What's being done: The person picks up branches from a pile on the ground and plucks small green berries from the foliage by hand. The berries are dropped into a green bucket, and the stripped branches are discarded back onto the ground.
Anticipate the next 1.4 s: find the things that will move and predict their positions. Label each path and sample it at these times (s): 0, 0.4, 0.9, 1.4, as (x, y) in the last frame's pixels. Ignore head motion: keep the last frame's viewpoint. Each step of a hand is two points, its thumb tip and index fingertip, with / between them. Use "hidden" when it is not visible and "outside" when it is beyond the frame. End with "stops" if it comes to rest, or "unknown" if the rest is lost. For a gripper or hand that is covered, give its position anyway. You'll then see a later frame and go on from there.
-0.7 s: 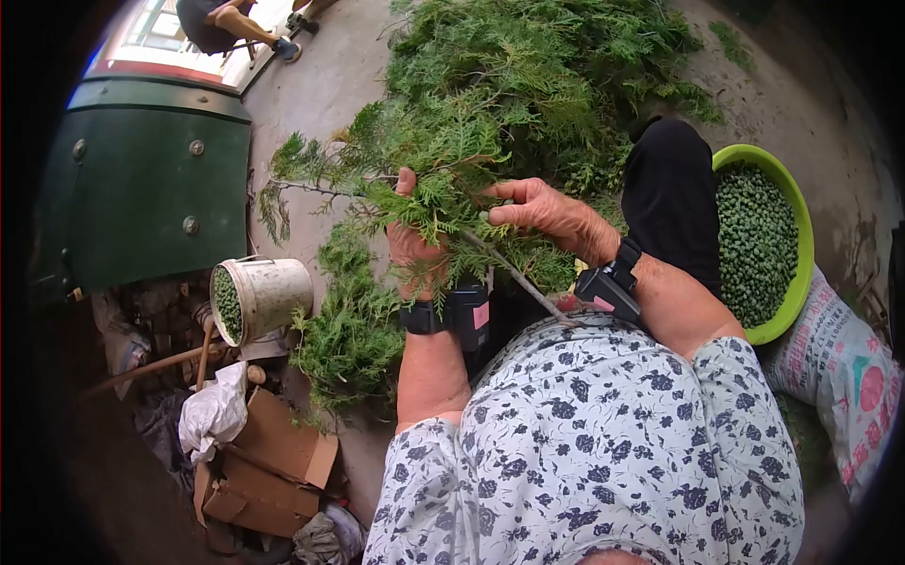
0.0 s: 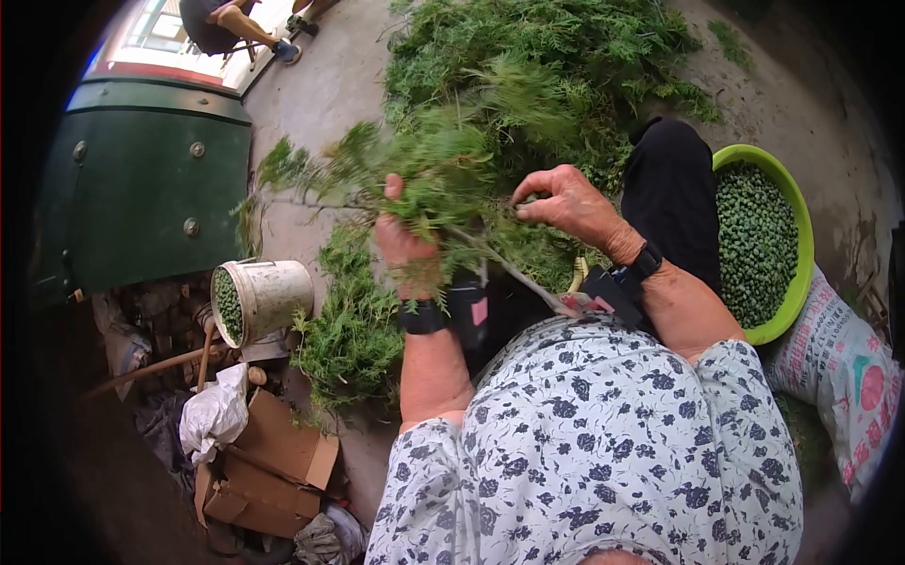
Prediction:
handful of small green berries: hidden (577, 160) (772, 202) hidden
left hand: (401, 183)/(425, 177) (383, 184)/(416, 175) (396, 198)/(407, 179) (404, 224)/(375, 183)
right hand: (523, 212)/(518, 203) (575, 134)/(560, 135) (776, 187)/(778, 183) (779, 222)/(790, 210)

